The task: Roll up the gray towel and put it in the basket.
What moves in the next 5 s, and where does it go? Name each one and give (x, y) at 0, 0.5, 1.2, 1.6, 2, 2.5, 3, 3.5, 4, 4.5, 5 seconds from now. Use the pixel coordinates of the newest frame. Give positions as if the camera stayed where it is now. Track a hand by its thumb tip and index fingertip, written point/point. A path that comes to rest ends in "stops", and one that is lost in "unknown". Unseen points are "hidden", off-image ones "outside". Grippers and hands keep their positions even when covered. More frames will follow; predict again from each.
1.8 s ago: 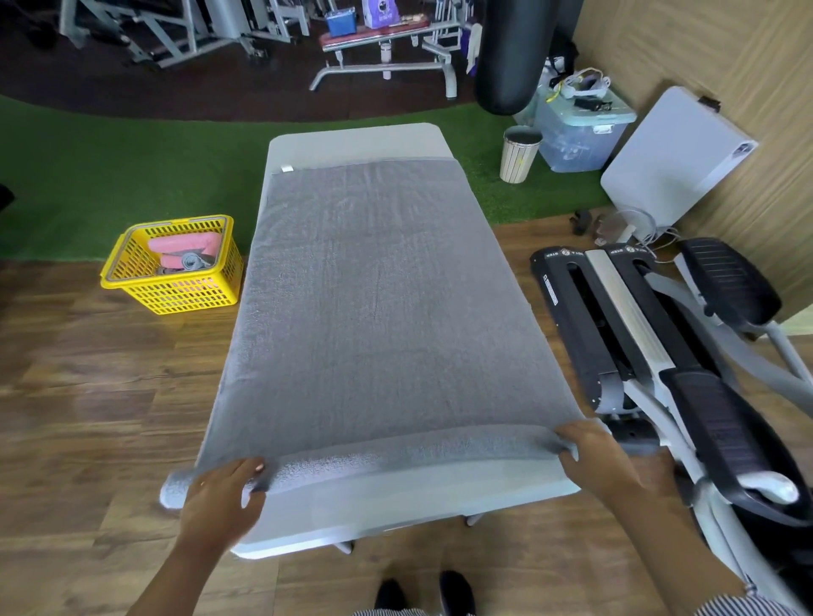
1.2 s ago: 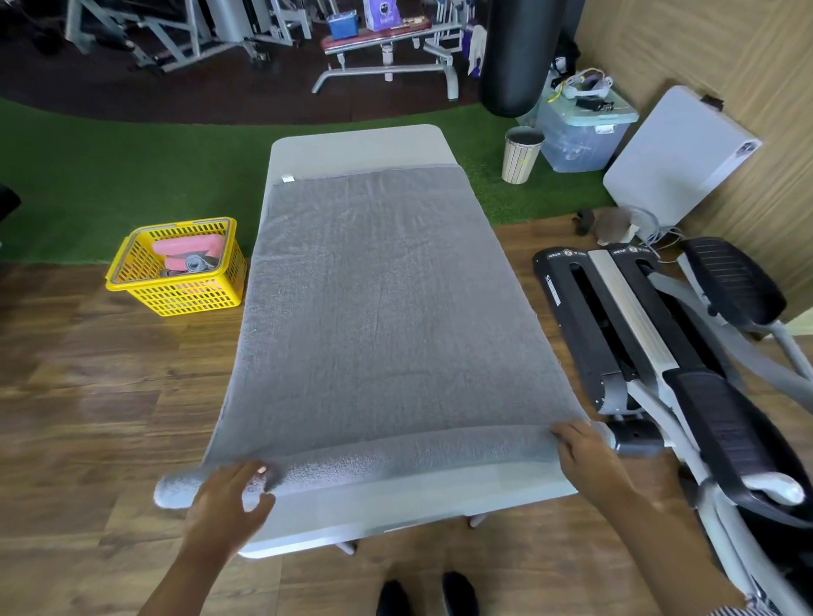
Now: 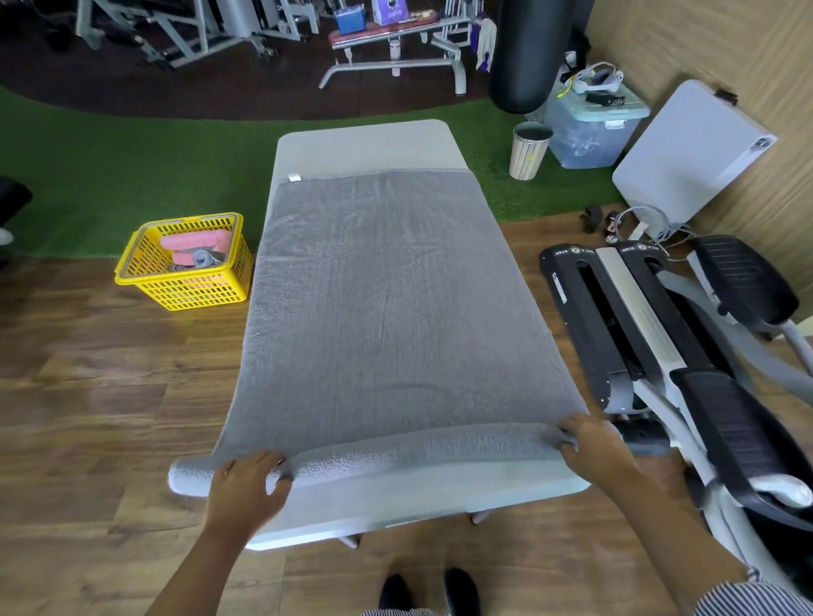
gray towel: (387, 330) (389, 331) (387, 335) (387, 340) (385, 340) (389, 346) (385, 347) (389, 356) (388, 354) (386, 369) (388, 360)
left hand: (283, 480)/(281, 482) (282, 484)/(276, 463) (265, 469)/(255, 463) (255, 491)/(260, 480) (254, 481)/(259, 460) (255, 491)/(261, 483) (264, 483)/(265, 469) (255, 489)/(259, 473) (264, 496)/(264, 481) (231, 510)/(234, 498) (251, 486)/(249, 475)
right hand: (570, 448)/(563, 444) (575, 450)/(562, 438) (586, 451)/(571, 430) (580, 461)/(569, 451) (577, 452)/(558, 435) (566, 456)/(555, 440) (568, 449)/(563, 431) (576, 455)/(567, 441) (579, 455)/(556, 423) (552, 455)/(528, 428) (577, 463)/(563, 440)

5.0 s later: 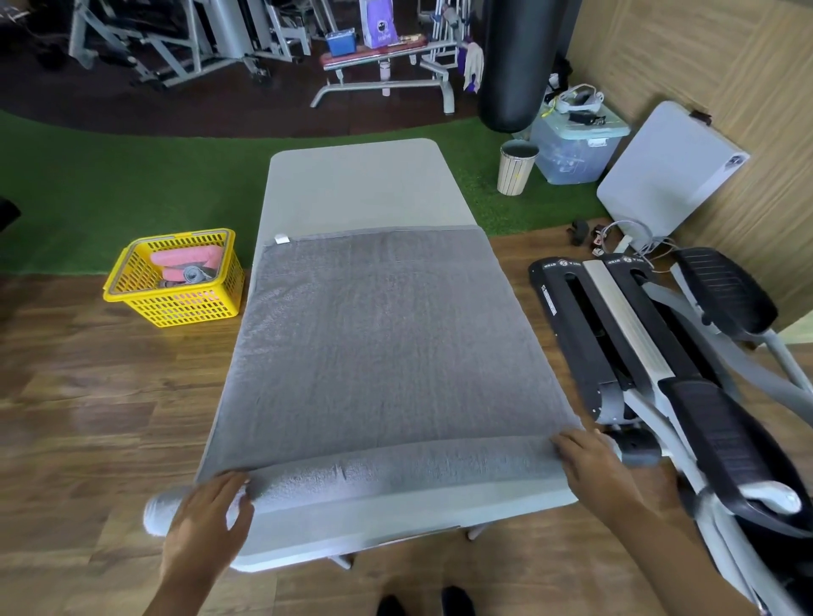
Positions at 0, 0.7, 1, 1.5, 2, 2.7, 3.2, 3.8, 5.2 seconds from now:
gray towel: (381, 375) (369, 387) (383, 389) (385, 389) (382, 384) (386, 390) (385, 394) (392, 403) (392, 412)
left hand: (243, 505)/(241, 494) (192, 531)/(208, 504) (230, 514)/(246, 484) (241, 526)/(246, 504) (250, 527)/(246, 495) (254, 503)/(255, 483) (252, 496)/(254, 471) (268, 500)/(270, 496) (249, 531)/(270, 495)
right hand: (569, 474)/(555, 451) (531, 459)/(511, 438) (572, 477)/(558, 457) (564, 469)/(545, 450) (560, 469)/(543, 433) (555, 455)/(540, 432) (553, 453)/(544, 434) (556, 456)/(540, 457) (564, 465)/(536, 451)

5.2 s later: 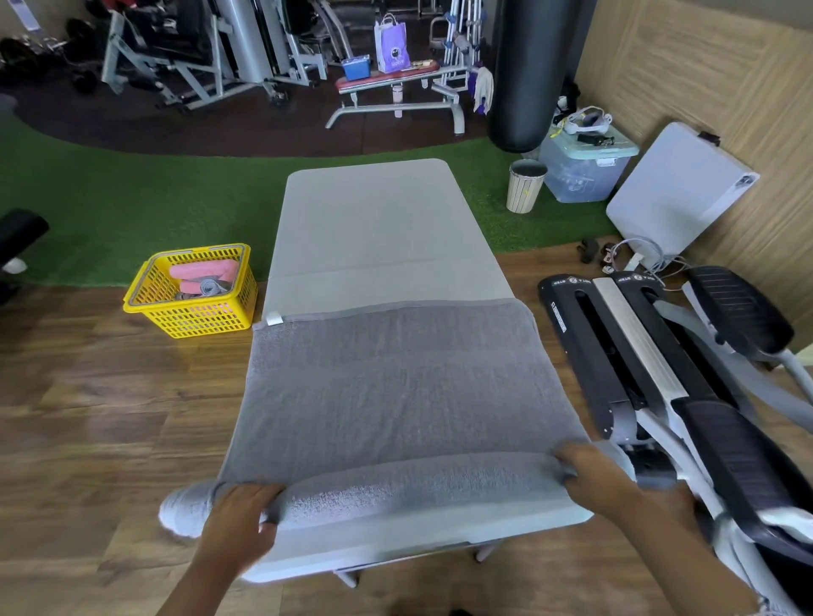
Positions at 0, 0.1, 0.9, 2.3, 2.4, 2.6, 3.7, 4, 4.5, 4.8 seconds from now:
gray towel: (401, 424) (400, 434) (398, 441) (403, 441) (402, 459) (401, 452) (404, 458) (402, 472) (400, 454) (397, 447)
left hand: (259, 540)/(280, 504) (253, 542)/(279, 506) (273, 519)/(278, 500) (284, 526)/(287, 500) (279, 526)/(287, 503) (279, 509)/(284, 485) (289, 520)/(290, 484) (283, 508)/(285, 488) (286, 498)/(286, 475) (284, 480)/(286, 466)
right hand: (574, 481)/(546, 467) (574, 481)/(554, 475) (572, 482)/(560, 474) (569, 479)/(555, 457) (574, 479)/(559, 463) (572, 458)/(553, 441) (570, 481)/(554, 457) (575, 470)/(558, 453) (569, 456)/(552, 433) (559, 446)/(544, 428)

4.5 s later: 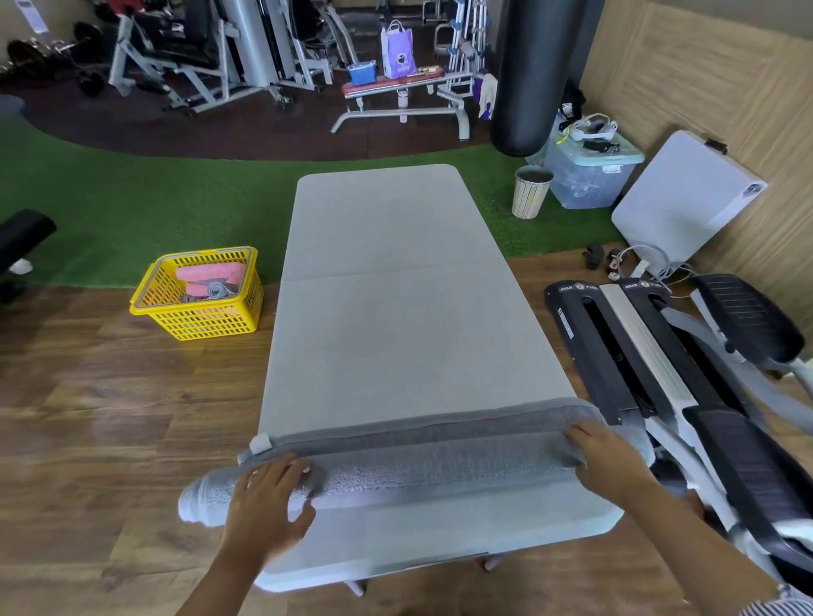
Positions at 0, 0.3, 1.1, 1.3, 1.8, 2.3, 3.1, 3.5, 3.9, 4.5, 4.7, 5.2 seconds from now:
gray towel: (419, 462) (417, 455) (416, 436) (415, 477) (357, 466) (353, 450) (293, 450) (79, 504) (55, 432) (64, 313) (90, 293) (157, 273)
left hand: (305, 506)/(304, 482) (303, 488)/(304, 473) (265, 471)/(287, 439) (281, 463)/(307, 445) (303, 495)/(308, 420) (334, 475)/(302, 428) (261, 491)/(244, 440) (30, 591)/(25, 534) (10, 463)/(10, 415) (21, 342)/(33, 322) (45, 310)/(55, 289) (125, 289)/(138, 271)
right hand: (590, 466)/(572, 442) (580, 456)/(563, 437) (524, 398)/(504, 381) (457, 382)/(437, 370) (366, 418)/(349, 427) (354, 416)/(369, 402) (329, 455)/(310, 412) (123, 528)/(138, 464) (79, 447)/(111, 409) (72, 316)/(102, 302) (110, 306)/(116, 280) (159, 278)/(174, 261)

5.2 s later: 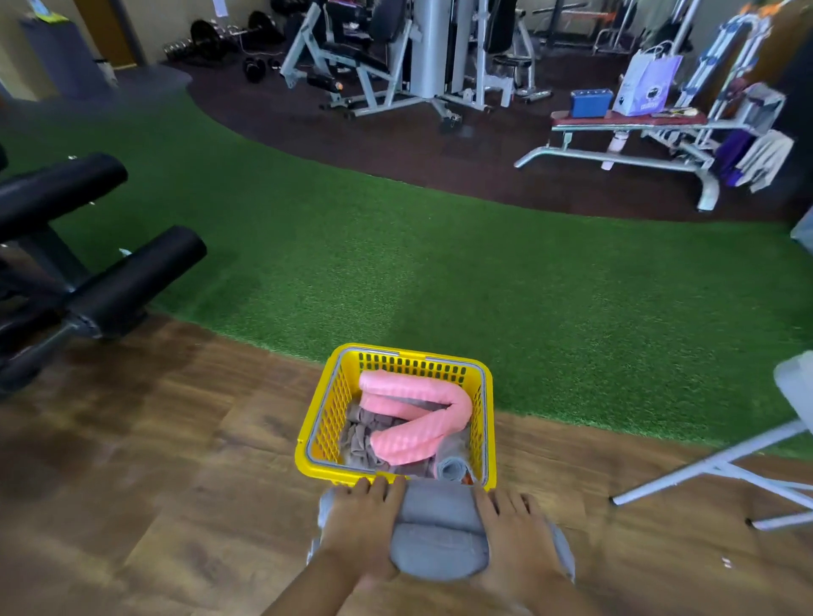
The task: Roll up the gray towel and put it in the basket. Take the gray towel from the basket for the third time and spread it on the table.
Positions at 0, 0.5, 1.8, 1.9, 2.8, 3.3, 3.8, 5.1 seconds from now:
gray towel: (438, 530) (422, 470) (408, 376) (410, 377) (406, 385) (412, 423) stops
gray towel: (360, 438) hidden (375, 440) (374, 443) (364, 398) (353, 393) (357, 395) (381, 436)
left hand: (385, 597)/(392, 502) (402, 451)/(403, 408) (363, 424)/(349, 420) (364, 434)/(357, 429) (358, 379)/(362, 376) (330, 352)/(334, 344) (305, 348)/(313, 341) (359, 378)/(363, 370)
right hand: (467, 583)/(473, 500) (441, 469)/(449, 423) (424, 393)/(431, 369) (427, 392)/(436, 370) (421, 404)/(425, 369) (378, 377)/(375, 373) (402, 349)/(401, 354) (400, 350)/(395, 345)

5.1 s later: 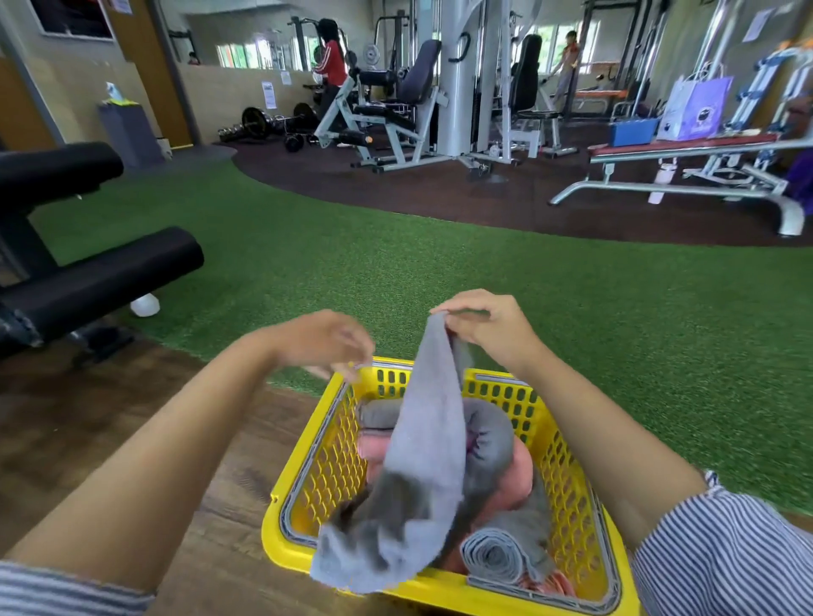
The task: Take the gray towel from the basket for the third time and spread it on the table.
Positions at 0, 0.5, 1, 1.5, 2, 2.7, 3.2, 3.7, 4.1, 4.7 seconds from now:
gray towel: (413, 476) (417, 443) (409, 410) (439, 474) (550, 168) hidden hidden hidden hidden outside
left hand: (371, 366)/(380, 357) (410, 324)/(393, 328) (290, 300)/(281, 310) (348, 233)/(348, 271) outside unknown
right hand: (446, 323)/(437, 311) (429, 369)/(433, 353) (563, 334)/(557, 355) (572, 323)/(569, 317) outside unknown

